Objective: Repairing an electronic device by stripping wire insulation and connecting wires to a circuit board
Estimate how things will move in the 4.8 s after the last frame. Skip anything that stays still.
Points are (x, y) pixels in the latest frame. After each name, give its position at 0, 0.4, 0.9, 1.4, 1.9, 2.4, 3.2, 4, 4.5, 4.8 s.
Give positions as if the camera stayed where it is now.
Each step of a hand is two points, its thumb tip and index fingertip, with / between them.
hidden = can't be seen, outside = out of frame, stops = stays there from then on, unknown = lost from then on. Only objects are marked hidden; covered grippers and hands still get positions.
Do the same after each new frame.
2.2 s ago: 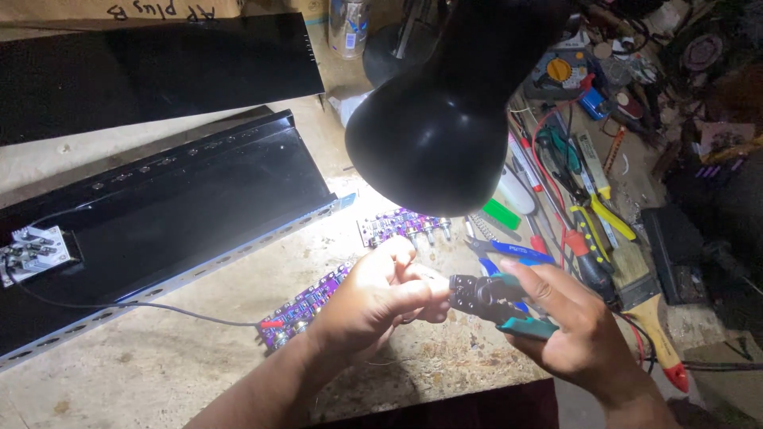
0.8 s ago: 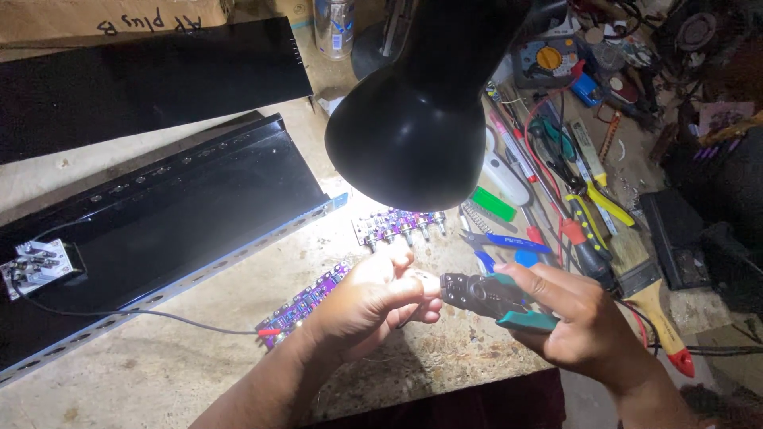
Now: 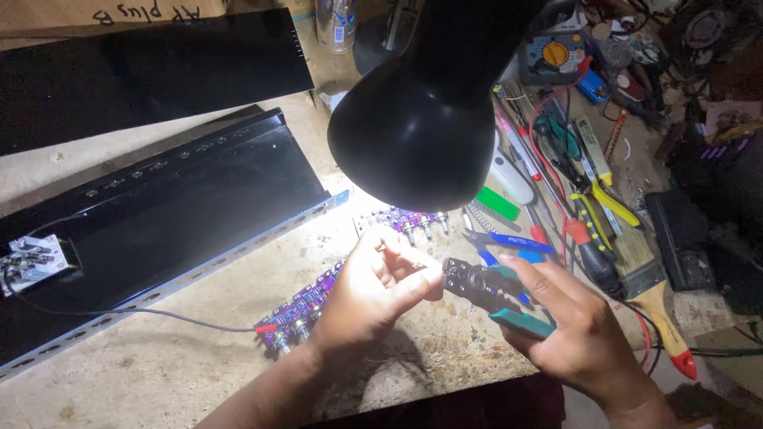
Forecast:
teal-handled wire stripper: (498, 292) (482, 288) (487, 291) (489, 293) (492, 295) (494, 296) (505, 299) stops
short thin wire: (432, 269) (420, 261) (425, 264) (425, 265) (428, 268) (428, 269) (441, 292) (441, 281) (442, 286) (442, 288)
left hand: (440, 274)/(405, 261) (427, 266)/(391, 254) (429, 270)/(384, 259) (431, 269)/(384, 258) (435, 272)/(386, 261) (434, 274)/(388, 261) (444, 298)/(419, 279) (443, 287)/(424, 268) (441, 292)/(436, 271) (439, 296)/(426, 266)
right hand: (500, 320)/(504, 256) (480, 320)/(495, 263) (489, 324)/(501, 266) (493, 327)/(505, 269) (497, 327)/(506, 270) (499, 326)/(507, 272) (511, 331)/(505, 265) stops

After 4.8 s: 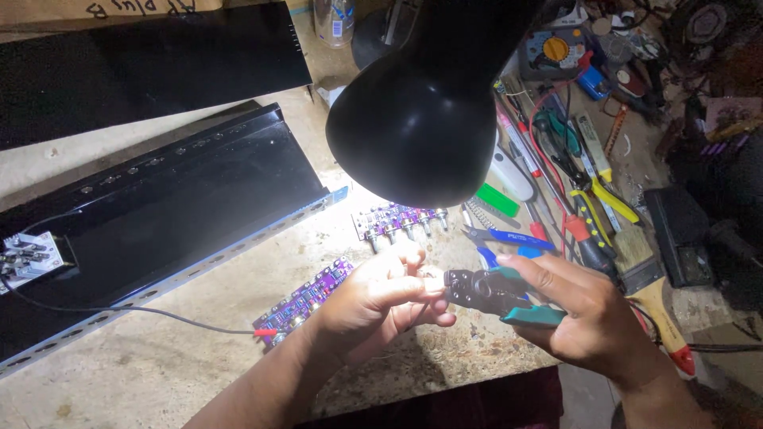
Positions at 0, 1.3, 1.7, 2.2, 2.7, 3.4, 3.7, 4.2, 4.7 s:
short thin wire: (441, 285) (446, 298) (442, 295) (440, 272) (441, 287) (443, 275) (435, 279) (435, 273) (433, 270)
left hand: (439, 293)/(425, 263) (435, 305)/(427, 277) (432, 303)/(422, 278) (445, 282)/(411, 255) (439, 297)/(431, 263) (445, 283)/(406, 261) (439, 285)/(402, 302) (438, 282)/(402, 263) (438, 280)/(400, 261)
right hand: (504, 326)/(502, 260) (511, 329)/(509, 260) (513, 329)/(508, 265) (510, 318)/(509, 260) (507, 321)/(508, 253) (508, 319)/(506, 256) (484, 336)/(492, 282) (499, 329)/(507, 265) (499, 331)/(507, 267)

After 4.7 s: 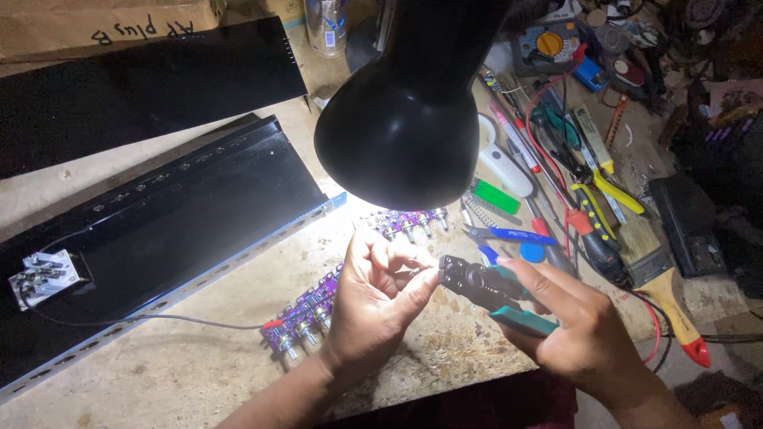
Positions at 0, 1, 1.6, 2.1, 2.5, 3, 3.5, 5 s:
teal-handled wire stripper: (495, 288) (499, 292) (500, 291) (502, 296) (497, 285) (498, 278) (507, 285) (513, 261)
left hand: (434, 278)/(397, 260) (439, 285)/(415, 265) (436, 285)/(422, 259) (439, 284)/(424, 262) (436, 275)/(420, 257) (430, 267)/(390, 262) (435, 269)/(402, 259) (444, 279)/(416, 258)
right hand: (500, 326)/(504, 262) (504, 325)/(506, 261) (506, 327)/(506, 266) (506, 332)/(512, 270) (499, 330)/(500, 250) (499, 323)/(513, 241) (502, 329)/(510, 259) (458, 299)/(474, 260)

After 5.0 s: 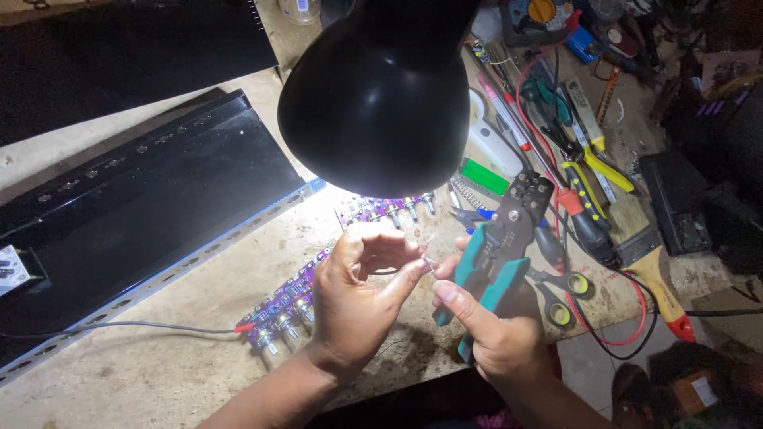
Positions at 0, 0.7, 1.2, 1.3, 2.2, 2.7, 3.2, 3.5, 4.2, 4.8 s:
teal-handled wire stripper: (501, 244) (521, 242) (500, 238) (498, 234) (506, 217) (501, 216) (509, 215) (503, 273) (496, 280) (498, 287)
short thin wire: (427, 260) (448, 274) (433, 268) (434, 267) (440, 268) (437, 269) (434, 264) (426, 251) (434, 273) (434, 274)
left hand: (429, 266)/(399, 245) (445, 297)/(435, 239) (433, 278)/(433, 237) (435, 274)/(437, 240) (434, 272)/(397, 254) (434, 278)/(400, 259) (433, 274)/(388, 253) (423, 264)/(386, 242) (430, 285)/(403, 248) (430, 284)/(403, 248)
right hand: (444, 286)/(460, 244) (464, 271)/(477, 235) (451, 267)/(457, 237) (453, 261)/(464, 228) (461, 257)/(465, 222) (453, 259)/(458, 224) (470, 261)/(466, 218) (487, 311)/(500, 243) (492, 314)/(494, 240) (501, 315)/(498, 251)

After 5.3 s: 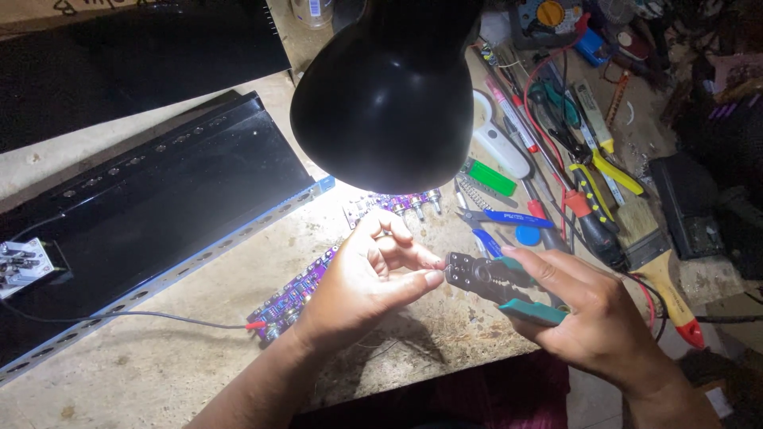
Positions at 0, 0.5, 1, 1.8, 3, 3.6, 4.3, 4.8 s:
teal-handled wire stripper: (503, 281) (501, 291) (498, 293) (475, 269) (484, 275) (486, 270) (481, 265) (479, 263)
short thin wire: (439, 269) (444, 286) (439, 283) (414, 258) (422, 262) (423, 260) (411, 243) (413, 245)
left hand: (434, 279)/(405, 247) (429, 291)/(415, 252) (426, 291)/(417, 252) (408, 268)/(396, 233) (418, 273)/(403, 242) (419, 269)/(407, 241) (416, 254)/(412, 232) (413, 255)/(400, 240)
right hand: (503, 313)/(506, 248) (501, 322)/(500, 251) (498, 326)/(497, 260) (482, 298)/(482, 236) (479, 309)/(497, 239) (486, 298)/(499, 242) (473, 296)/(493, 230) (476, 289)/(494, 231)

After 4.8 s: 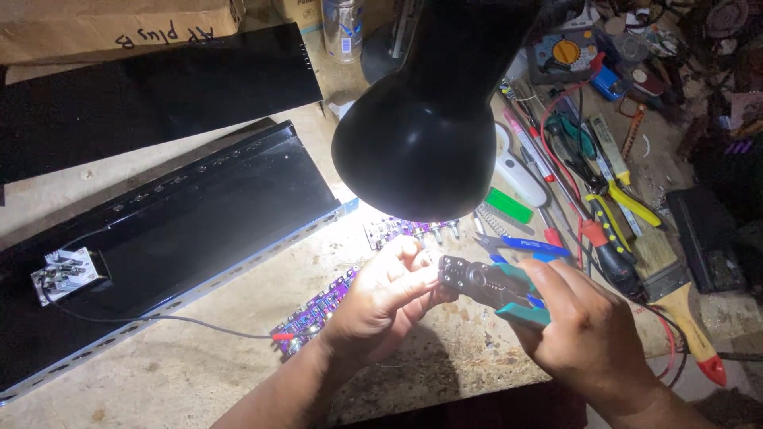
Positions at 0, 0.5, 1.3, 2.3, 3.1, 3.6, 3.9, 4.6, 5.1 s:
teal-handled wire stripper: (497, 287) (500, 285) (463, 287) (468, 284) (476, 288) (492, 284) (493, 283) (494, 284) (501, 269)
short thin wire: (434, 267) (436, 267) (399, 272) (402, 265) (407, 268) (427, 262) (428, 262) (428, 264) (428, 254)
left hand: (434, 277)/(421, 262) (437, 275)/(418, 262) (404, 284)/(364, 297) (411, 278)/(370, 287) (418, 280)/(376, 289) (430, 278)/(416, 259) (430, 275)/(414, 258) (428, 280)/(396, 269) (425, 264)/(395, 265)
right hand: (494, 312)/(512, 257) (502, 310)/(517, 260) (462, 317)/(494, 263) (458, 308)/(491, 261) (469, 312)/(491, 265) (484, 310)/(505, 253) (484, 309)/(501, 252) (487, 308)/(500, 254) (491, 305)/(516, 236)

